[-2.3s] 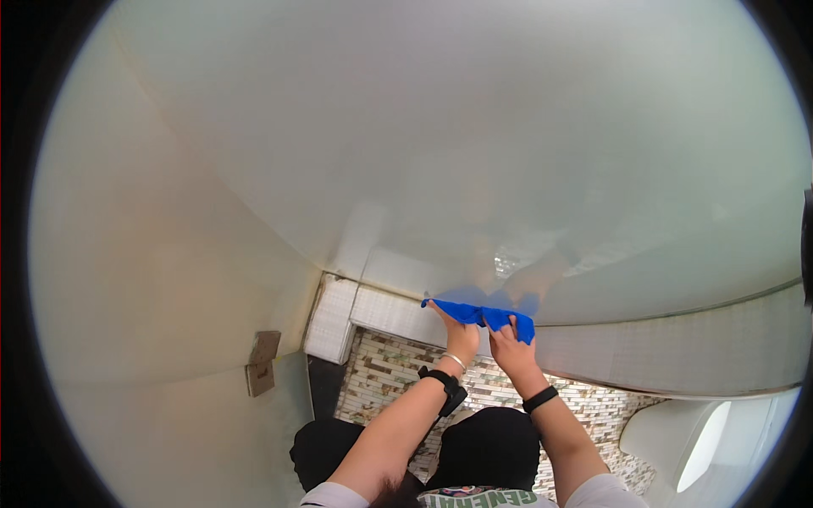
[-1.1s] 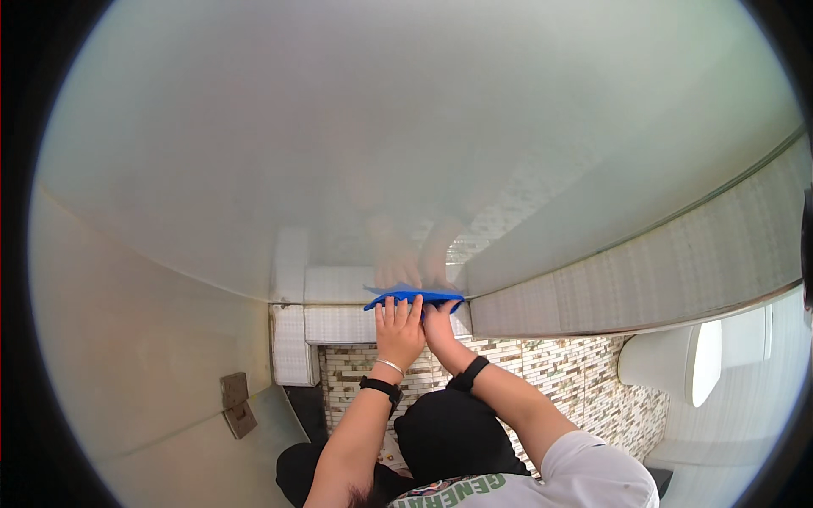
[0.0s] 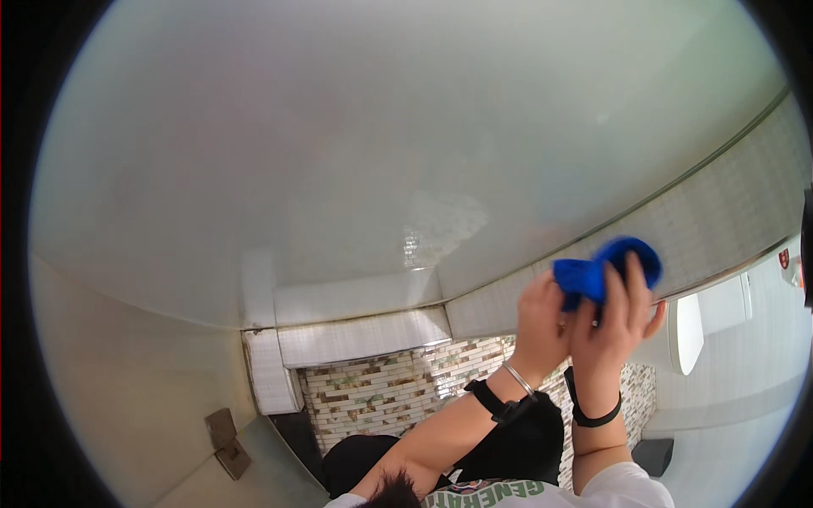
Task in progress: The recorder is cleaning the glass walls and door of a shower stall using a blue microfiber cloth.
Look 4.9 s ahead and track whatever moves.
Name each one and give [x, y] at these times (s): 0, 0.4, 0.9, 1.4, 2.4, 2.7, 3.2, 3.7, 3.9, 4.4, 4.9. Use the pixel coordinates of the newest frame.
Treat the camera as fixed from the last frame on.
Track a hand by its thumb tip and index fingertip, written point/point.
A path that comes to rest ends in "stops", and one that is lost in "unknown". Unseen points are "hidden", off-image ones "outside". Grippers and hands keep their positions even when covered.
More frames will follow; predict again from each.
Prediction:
blue microfiber cloth: [603, 272] [479, 311] [535, 303] [486, 309] [667, 265] [667, 275] [636, 313] [602, 311] [554, 292] [213, 430] [154, 387]
left hand: [573, 306]/[574, 277] [449, 313]/[445, 313] [536, 321]/[519, 287] [492, 317]/[483, 298] [636, 325]/[642, 262] [633, 329]/[653, 277] [600, 337]/[624, 295] [533, 342]/[572, 289] [505, 362]/[544, 293] [239, 460]/[164, 428] [222, 435]/[163, 442]
right hand: [596, 299]/[614, 271] [499, 335]/[502, 308] [558, 340]/[556, 315] [503, 344]/[503, 323] [669, 306]/[684, 274] [669, 323]/[684, 287] [610, 325]/[646, 295] [590, 362]/[645, 325] [554, 370]/[581, 293] [211, 408]/[205, 405] [162, 382]/[136, 334]

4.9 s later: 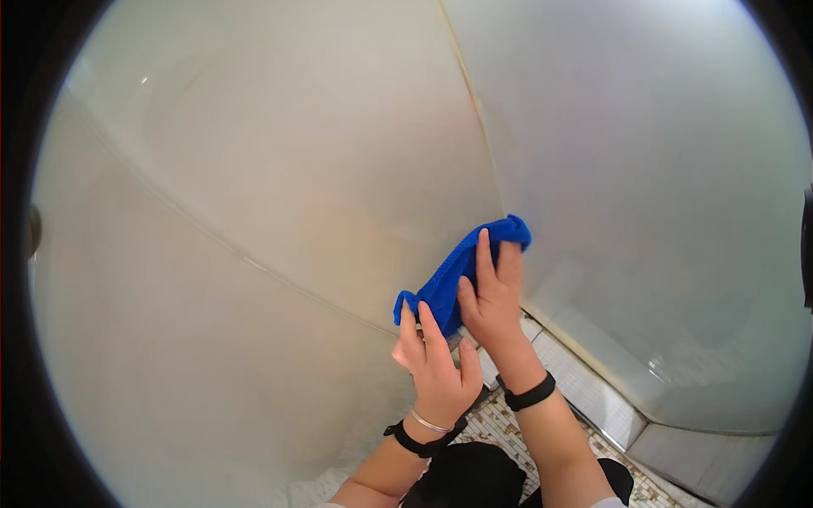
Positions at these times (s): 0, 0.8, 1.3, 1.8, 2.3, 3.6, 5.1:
blue microfiber cloth: [452, 274] [477, 284] [482, 301] [435, 322] [475, 329] [473, 304] [477, 294]
left hand: [461, 345]/[418, 304] [477, 339]/[462, 299] [480, 338]/[477, 299] [454, 347]/[435, 314] [487, 362]/[480, 328] [497, 346]/[491, 309] [484, 333]/[470, 299]
right hand: [457, 277]/[473, 236] [478, 288]/[502, 255] [477, 305]/[502, 278] [431, 334]/[457, 303] [467, 330]/[492, 321] [470, 316]/[501, 293] [493, 291]/[507, 257]

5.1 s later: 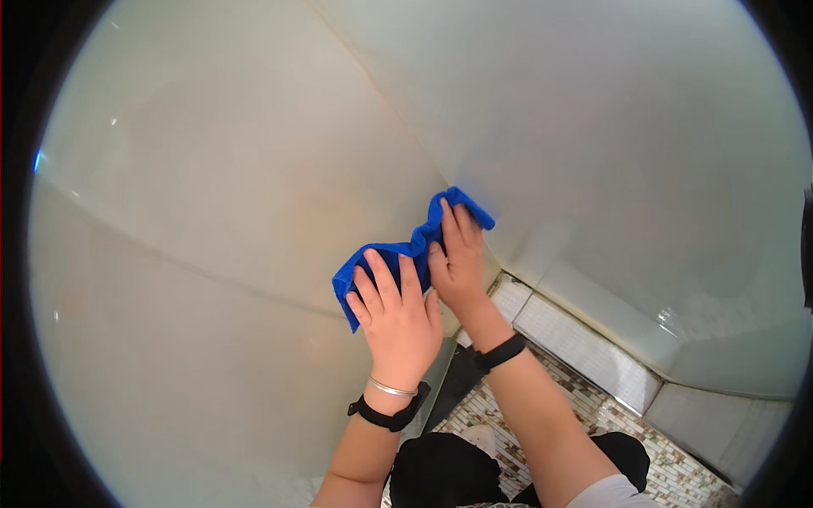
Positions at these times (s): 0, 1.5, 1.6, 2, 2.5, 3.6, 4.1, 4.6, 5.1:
blue microfiber cloth: [414, 251] [410, 255] [398, 254] [408, 279] [260, 148] [318, 182] [332, 181] [323, 182] [335, 226]
left hand: [431, 298]/[402, 259] [431, 298]/[387, 262] [427, 301]/[381, 266] [430, 325]/[379, 293] [341, 194]/[232, 180] [372, 241]/[293, 210] [382, 247]/[306, 209] [385, 277]/[319, 228] [382, 282]/[321, 242]
right hand: [437, 247]/[445, 204] [420, 272]/[446, 227] [410, 275]/[431, 230] [405, 288]/[424, 240] [269, 179]/[247, 110] [309, 186]/[288, 138] [325, 177]/[322, 91] [329, 156]/[310, 62] [367, 175]/[327, 81]

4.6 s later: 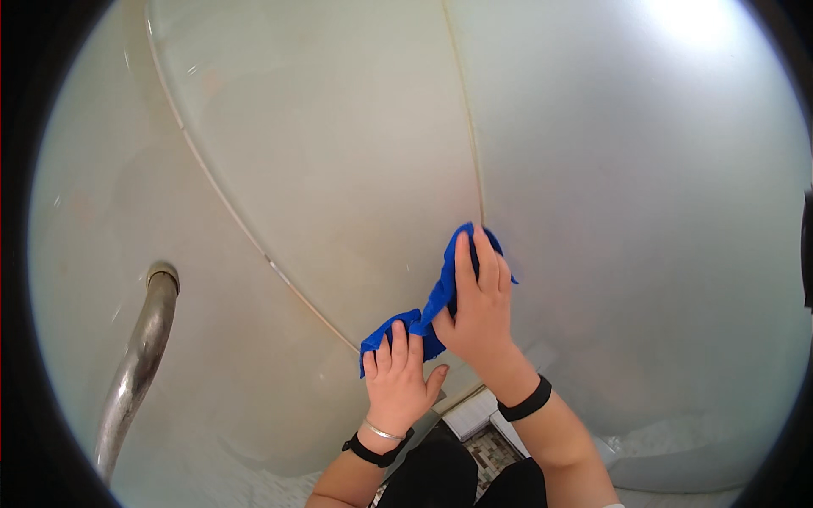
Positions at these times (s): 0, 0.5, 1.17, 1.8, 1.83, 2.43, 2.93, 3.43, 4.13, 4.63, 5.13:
blue microfiber cloth: [433, 309] [430, 336] [429, 292] [438, 319] [439, 318] [445, 328] [436, 318] [430, 256] [420, 319] [402, 329] [404, 365]
left hand: [441, 370]/[411, 328] [438, 372]/[406, 336] [421, 331]/[390, 291] [434, 364]/[429, 332] [432, 364]/[429, 332] [434, 367]/[429, 337] [439, 367]/[428, 336] [428, 279]/[394, 230] [414, 335]/[395, 302] [410, 347]/[373, 316] [404, 382]/[381, 358]
right hand: [448, 300]/[464, 245] [463, 316]/[466, 259] [434, 290]/[452, 235] [456, 307]/[456, 266] [455, 313]/[453, 273] [440, 331]/[467, 293] [435, 340]/[430, 304] [451, 321]/[458, 271] [430, 356]/[427, 325] [427, 368]/[418, 336] [422, 390]/[418, 363]

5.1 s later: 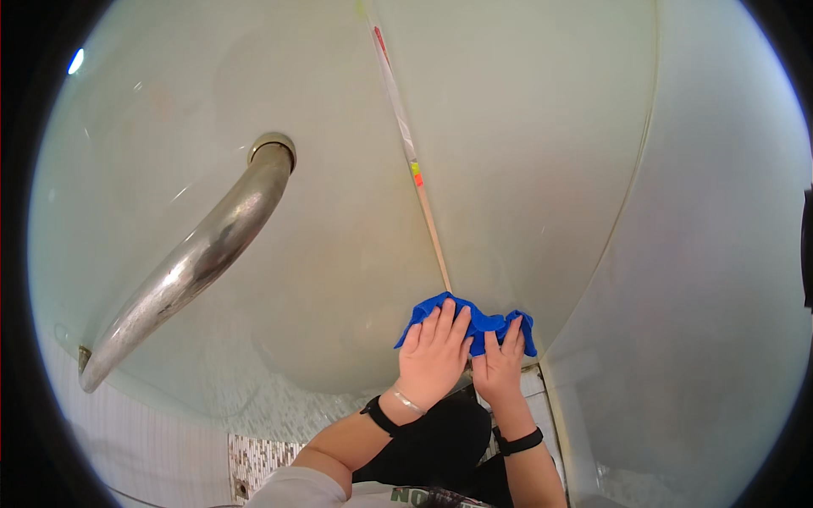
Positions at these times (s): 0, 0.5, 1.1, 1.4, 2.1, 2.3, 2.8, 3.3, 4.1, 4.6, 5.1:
blue microfiber cloth: [475, 323] [348, 348] [366, 346] [368, 326] [262, 322] [248, 350] [254, 335] [230, 345] [199, 331] [208, 338] [181, 319]
frosted glass shower door with metal handle: [222, 273] [239, 272] [246, 287] [258, 248] [306, 221] [328, 225] [285, 249] stops
left hand: [471, 341]/[459, 309] [343, 359]/[280, 342] [364, 362]/[310, 346] [366, 340]/[322, 317] [278, 335]/[231, 316] [259, 347]/[217, 333] [265, 344]/[228, 321] [241, 345]/[208, 326] [194, 323]/[163, 314] [204, 332]/[171, 320] [168, 303]/[140, 289]
right hand: [479, 353]/[486, 325] [383, 376]/[371, 350] [401, 373]/[398, 340] [403, 352]/[402, 319] [285, 353]/[266, 318] [266, 371]/[243, 350] [271, 349]/[250, 327] [242, 355]/[211, 335] [224, 360]/[199, 330] [220, 358]/[198, 325] [214, 354]/[193, 318]

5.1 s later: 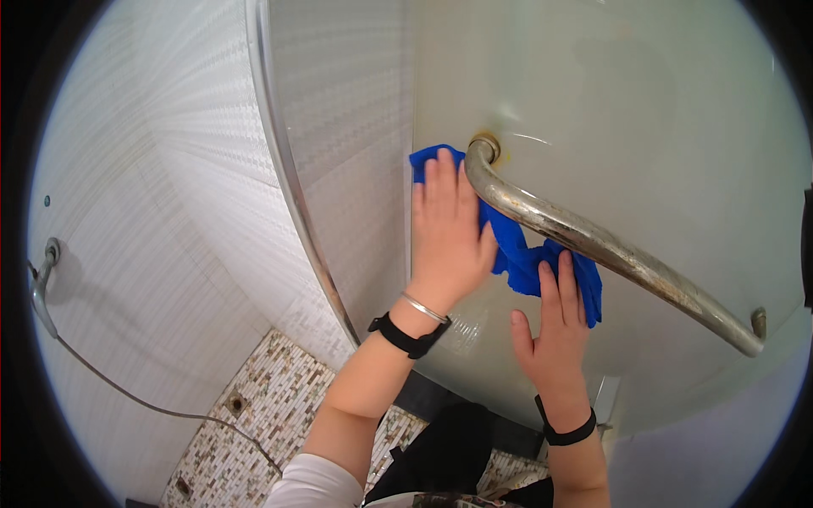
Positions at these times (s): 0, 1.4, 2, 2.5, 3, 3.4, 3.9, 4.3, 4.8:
blue microfiber cloth: [511, 248] [668, 328] [675, 310] [671, 334] [688, 339] [712, 296] [695, 327] [666, 298] [597, 236]
left hand: [481, 210]/[450, 160] [648, 324]/[668, 278] [637, 319]/[654, 267] [648, 338]/[669, 294] [656, 340]/[681, 295] [644, 318]/[665, 286] [644, 324]/[662, 296] [624, 302]/[627, 265] [535, 268]/[470, 231]
right hand: [517, 311]/[545, 265] [701, 335]/[730, 320] [705, 313]/[739, 284] [687, 334]/[719, 304] [711, 337]/[740, 311] [703, 335]/[730, 307] [718, 324]/[748, 305] [686, 302]/[718, 279] [533, 234]/[549, 201]

